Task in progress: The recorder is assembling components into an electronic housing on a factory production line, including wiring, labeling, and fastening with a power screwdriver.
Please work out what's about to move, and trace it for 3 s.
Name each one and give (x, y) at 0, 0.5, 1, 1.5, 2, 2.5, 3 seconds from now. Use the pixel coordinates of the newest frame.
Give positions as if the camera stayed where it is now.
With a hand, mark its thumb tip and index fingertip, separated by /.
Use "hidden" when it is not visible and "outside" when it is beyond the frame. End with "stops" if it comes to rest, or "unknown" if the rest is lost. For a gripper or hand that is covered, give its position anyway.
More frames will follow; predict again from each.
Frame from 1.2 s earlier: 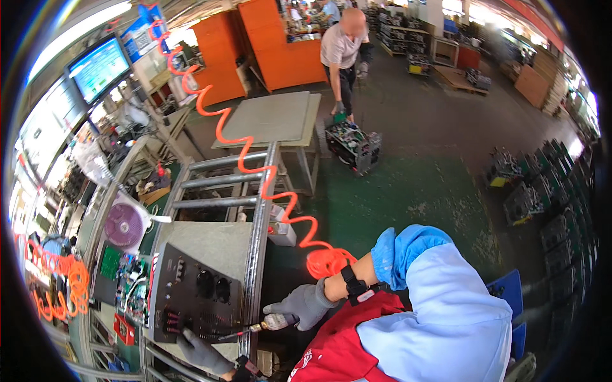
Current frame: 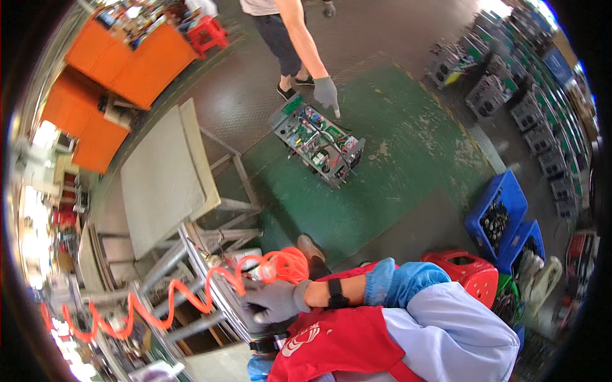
silver pneumatic screwdriver: (260, 274) (182, 217) (198, 248) (375, 232) (391, 251) (392, 232) (379, 227)
orange coiled air hose: (285, 265) (186, 199) (192, 229) (378, 271) (393, 300) (393, 272) (382, 266)
left hand: (247, 292)/(251, 283) (190, 218)/(184, 208) (193, 240)/(202, 231) (382, 284)/(384, 277) (396, 297)/(398, 290) (386, 249)/(388, 248) (378, 240)/(382, 240)
right hand: (261, 318)/(242, 300) (320, 253)/(324, 251) (346, 252)/(345, 248) (373, 229)/(369, 231) (378, 262)/(403, 250) (389, 243)/(391, 223) (381, 241)/(374, 218)

